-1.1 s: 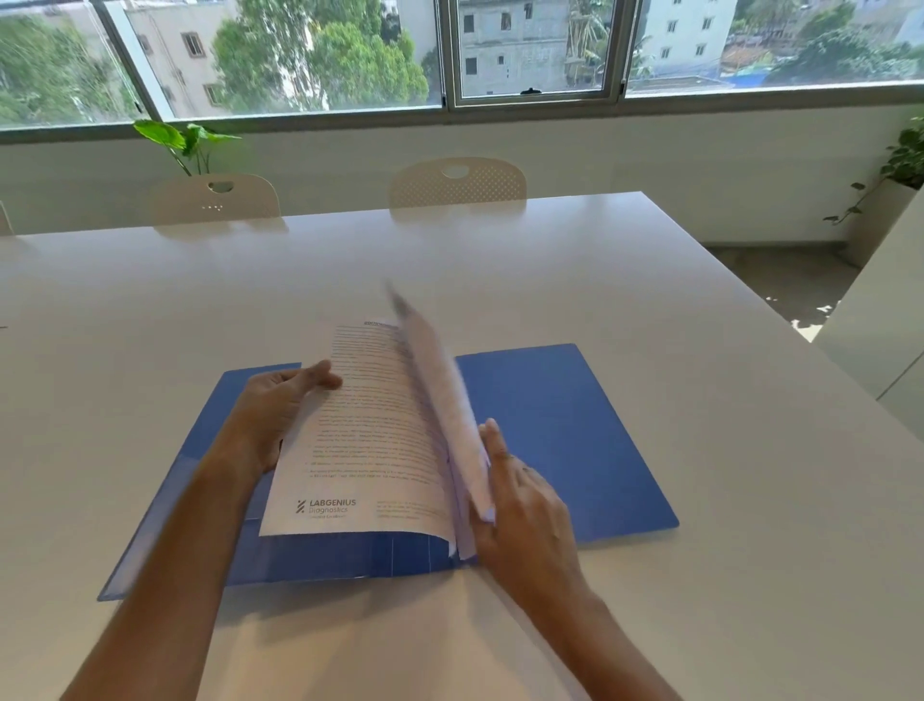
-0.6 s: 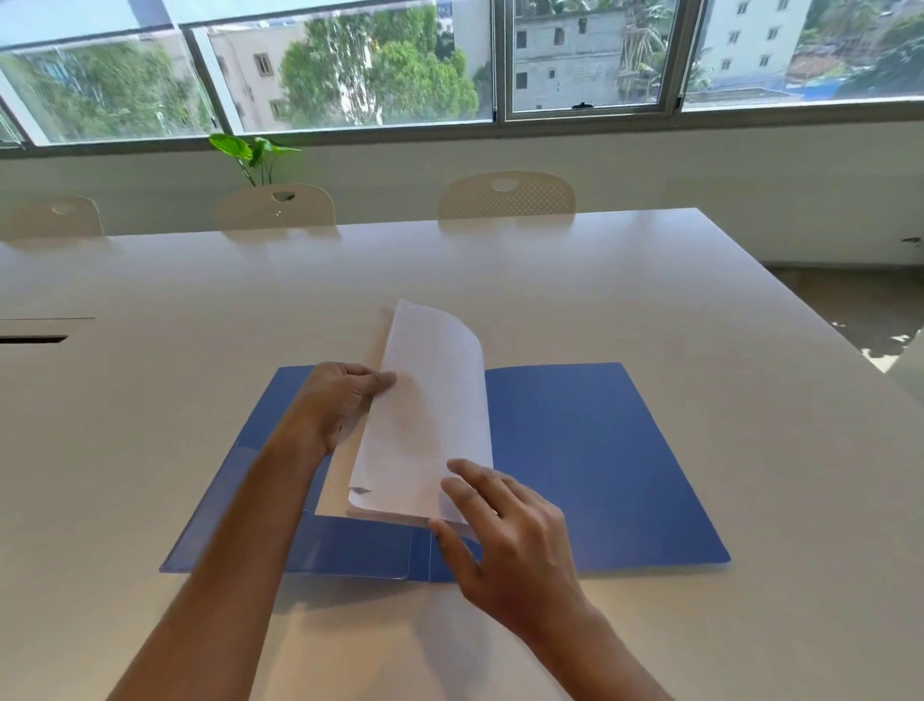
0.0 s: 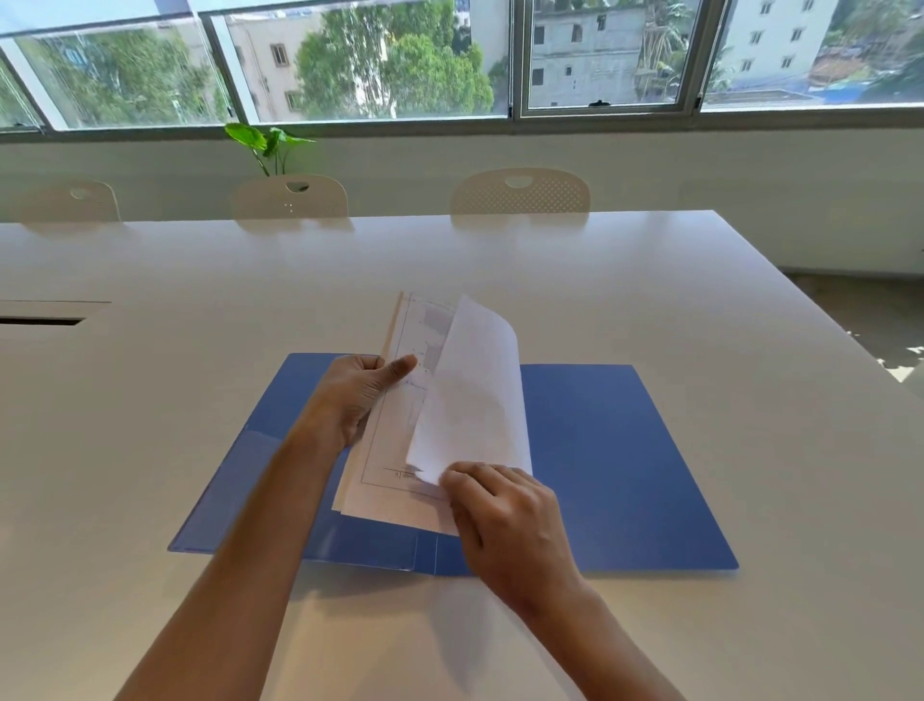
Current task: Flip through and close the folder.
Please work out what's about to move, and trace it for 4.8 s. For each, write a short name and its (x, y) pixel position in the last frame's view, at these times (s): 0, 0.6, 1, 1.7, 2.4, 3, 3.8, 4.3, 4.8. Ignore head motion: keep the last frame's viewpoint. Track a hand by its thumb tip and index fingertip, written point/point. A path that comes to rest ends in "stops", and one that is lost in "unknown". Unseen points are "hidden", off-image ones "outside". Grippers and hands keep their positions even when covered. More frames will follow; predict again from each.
blue ring binder folder: (456, 460) (456, 460) (456, 460) (456, 460) (456, 460) (451, 468) (450, 467) (549, 461) (603, 439)
stack of white printed pages: (448, 412) (482, 439) (490, 452) (522, 443) (582, 462) (576, 460) (581, 466) (582, 464) (610, 546)
left hand: (417, 358)/(407, 382) (393, 373)/(388, 389) (383, 374)/(377, 389) (440, 324)/(441, 305) (485, 348)/(483, 351) (270, 386)/(248, 400) (263, 331)/(277, 322) (462, 295)/(472, 284) (523, 415)/(486, 389)
right hand: (448, 484)/(443, 483) (664, 477)/(648, 473) (667, 487)/(686, 472) (655, 500)/(656, 488) (667, 402)/(638, 450) (645, 442)/(666, 441) (641, 465)/(665, 452) (640, 468)/(662, 446) (686, 425)/(679, 447)

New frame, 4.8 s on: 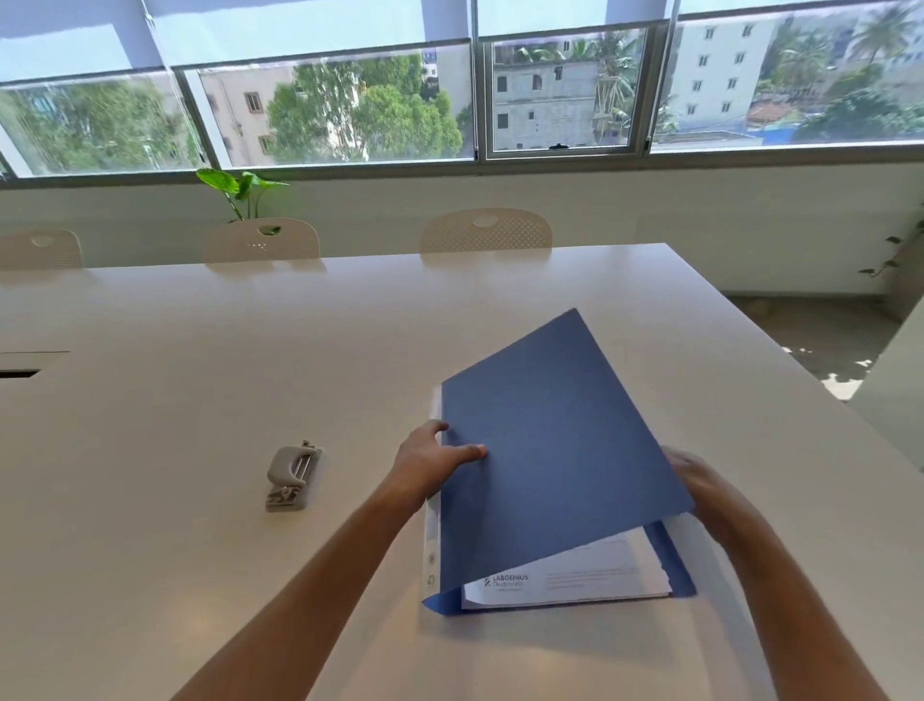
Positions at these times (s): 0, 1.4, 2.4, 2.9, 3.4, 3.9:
blue ring binder folder: (549, 470) (537, 476) (424, 349) (401, 333) (397, 335) (396, 339)
stack of white printed pages: (577, 574) (566, 597) (422, 429) (387, 403) (380, 399) (375, 402)
left hand: (488, 448)/(453, 424) (475, 481)/(439, 431) (385, 353)/(373, 344) (367, 342)/(360, 337) (365, 343)/(352, 337) (365, 346)/(353, 346)
right hand: (642, 449)/(637, 471) (610, 472)/(628, 475) (493, 357)/(496, 363) (459, 343)/(469, 350) (453, 347)/(464, 350) (451, 346)/(467, 349)

